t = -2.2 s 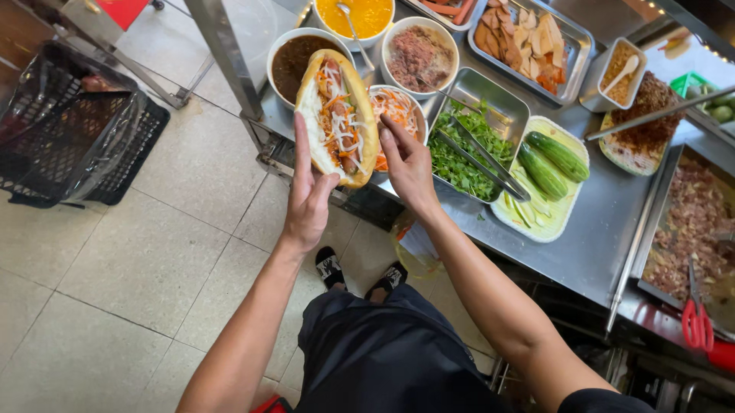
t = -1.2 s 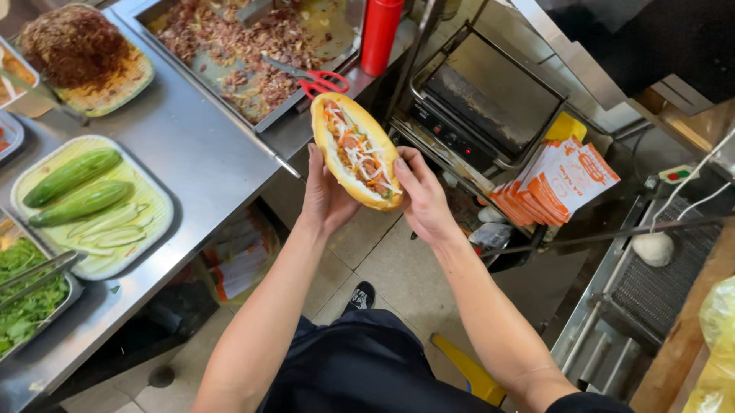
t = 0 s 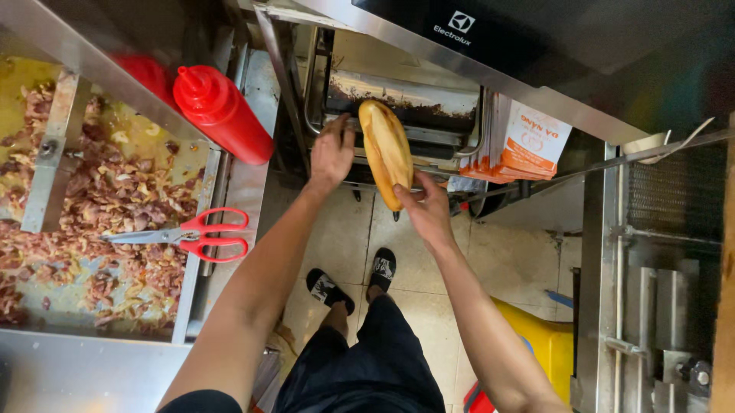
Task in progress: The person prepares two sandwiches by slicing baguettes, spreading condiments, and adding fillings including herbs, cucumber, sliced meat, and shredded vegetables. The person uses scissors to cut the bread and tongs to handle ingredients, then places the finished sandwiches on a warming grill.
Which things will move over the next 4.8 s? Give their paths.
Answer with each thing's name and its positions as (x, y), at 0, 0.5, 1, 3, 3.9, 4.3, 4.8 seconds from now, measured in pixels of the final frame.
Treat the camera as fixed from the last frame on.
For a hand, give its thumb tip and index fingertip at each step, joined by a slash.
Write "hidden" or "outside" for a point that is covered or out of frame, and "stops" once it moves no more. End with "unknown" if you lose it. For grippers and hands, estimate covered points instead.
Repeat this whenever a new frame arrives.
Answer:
baguette sandwich with shredded vegetables: (386, 153) (378, 180) (358, 71) hidden hidden hidden hidden
sandwich grill lid with black handle: (400, 89) (402, 84) hidden (410, 101) stops
left hand: (352, 124)/(345, 109) (345, 117)/(340, 96) (358, 19)/(351, 12) unknown
right hand: (396, 189)/(404, 172) (394, 205)/(396, 191) (363, 73)/(367, 80) outside outside outside outside

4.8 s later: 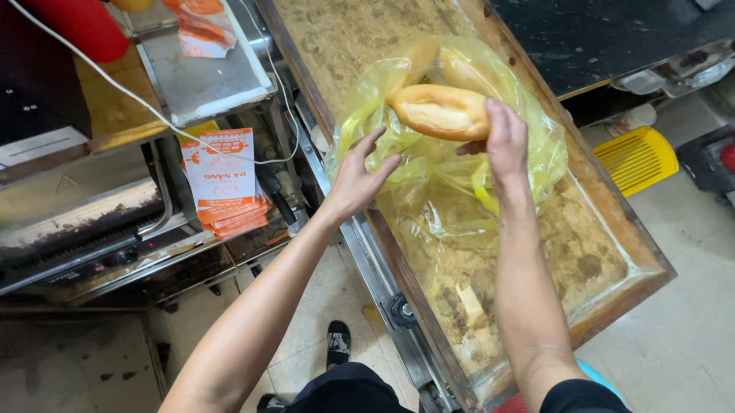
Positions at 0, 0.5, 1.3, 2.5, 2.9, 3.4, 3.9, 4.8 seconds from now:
plain baguette roll: (442, 112) (123, 406) outside outside hidden hidden hidden hidden
left hand: (398, 163)/(380, 127) outside/(97, 367) outside outside outside unknown
right hand: (490, 106)/(477, 107) (218, 260)/(206, 268) outside outside outside outside outside outside

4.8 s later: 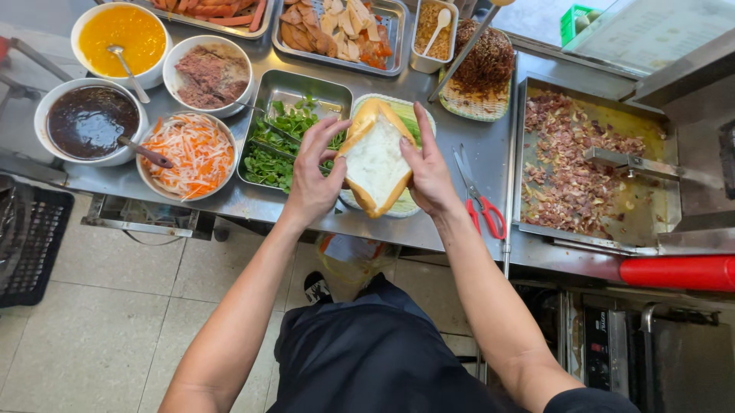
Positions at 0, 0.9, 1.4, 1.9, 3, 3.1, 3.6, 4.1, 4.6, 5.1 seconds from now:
plain baguette roll: (376, 157) (283, 116) (88, 113) (39, 126) (53, 121) (51, 116) (48, 73) (45, 72) (38, 72) (322, 137)
metal sauce spoon: (129, 73) (129, 73) (129, 73) (127, 58) (130, 58) (121, 58) (78, 108) (52, 127) (62, 50) (69, 44)
left hand: (339, 161)/(347, 127) (278, 141)/(267, 100) (144, 151)/(56, 108) (100, 161)/(1, 117) (107, 154)/(15, 105) (106, 149)/(15, 98) (103, 134)/(3, 55) (95, 133)/outside (104, 132)/outside (309, 190)/(292, 117)
right hand: (398, 144)/(413, 107) (310, 101)/(294, 71) (152, 87)/(140, 80) (117, 62)/(113, 52) (163, 48)/(156, 54) (165, 51)/(158, 56) (157, 114)/(147, 112) (160, 147)/(141, 136) (125, 80)/(116, 60) (363, 147)/(352, 131)

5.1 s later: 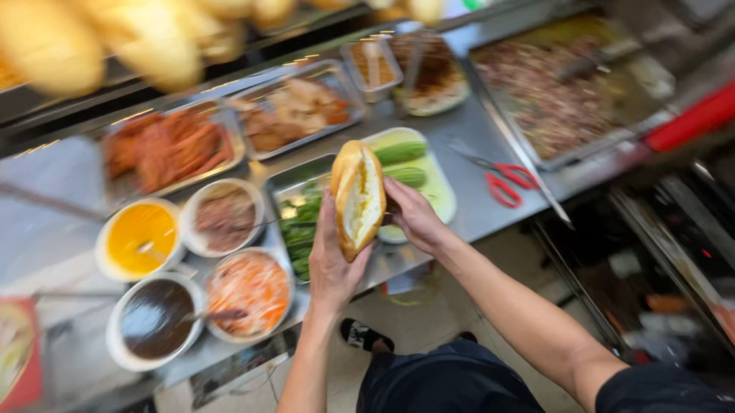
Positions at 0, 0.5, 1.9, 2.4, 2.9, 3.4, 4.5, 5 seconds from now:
plain baguette roll: (357, 198) outside outside outside outside outside outside outside
left hand: (376, 245)/(334, 199) (721, 294)/outside outside outside outside outside outside outside
right hand: (391, 185)/(372, 179) outside outside outside outside outside outside outside

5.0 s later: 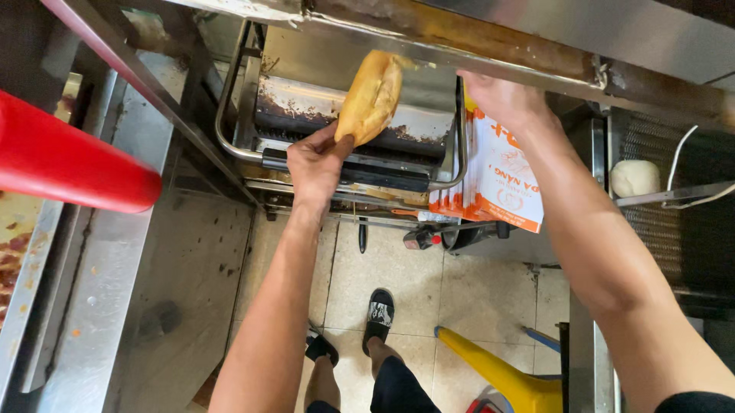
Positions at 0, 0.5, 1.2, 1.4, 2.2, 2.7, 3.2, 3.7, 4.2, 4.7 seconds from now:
plain baguette roll: (370, 98) (372, 101) (366, 83) (365, 91) (364, 94) (357, 99) (348, 92) (303, 154) (282, 238) (335, 110)
wooden pastry brush: (442, 67) (474, 86) (477, 97) (465, 94) (393, 123) (405, 81) hidden hidden hidden hidden
sandwich grill lid with black handle: (347, 111) (347, 111) (347, 111) (347, 111) (347, 111) (347, 111) (347, 111) (347, 111) (354, 102) (348, 67)
left hand: (350, 136)/(342, 118) (350, 140)/(341, 118) (335, 109)/(336, 81) (332, 125)/(345, 107) (323, 141)/(338, 127) (322, 147)/(336, 129) (319, 127)/(322, 109) (260, 204)/(248, 192) (250, 288)/(242, 273) (326, 122)/(324, 122)
right hand: (449, 57)/(451, 51) (501, 87)/(494, 85) (532, 91)/(524, 92) (516, 93)/(506, 96) (408, 137)/(405, 123) (431, 91)/(431, 93) (515, 70)/(519, 62) (454, 118)/(450, 105) (384, 175)/(387, 147) (391, 118)/(401, 80)

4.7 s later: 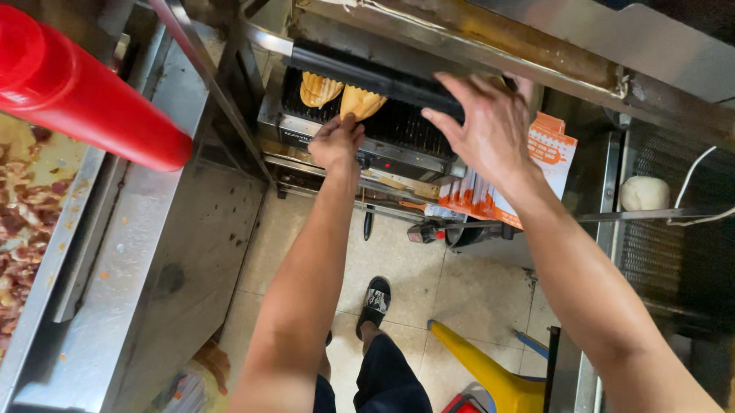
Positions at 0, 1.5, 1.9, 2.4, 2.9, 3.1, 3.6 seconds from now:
sandwich grill lid with black handle: (385, 57) (295, 298) (295, 298) hidden hidden hidden hidden
left hand: (352, 112)/(349, 112) outside unknown
right hand: (425, 116)/(441, 77) outside outside unknown

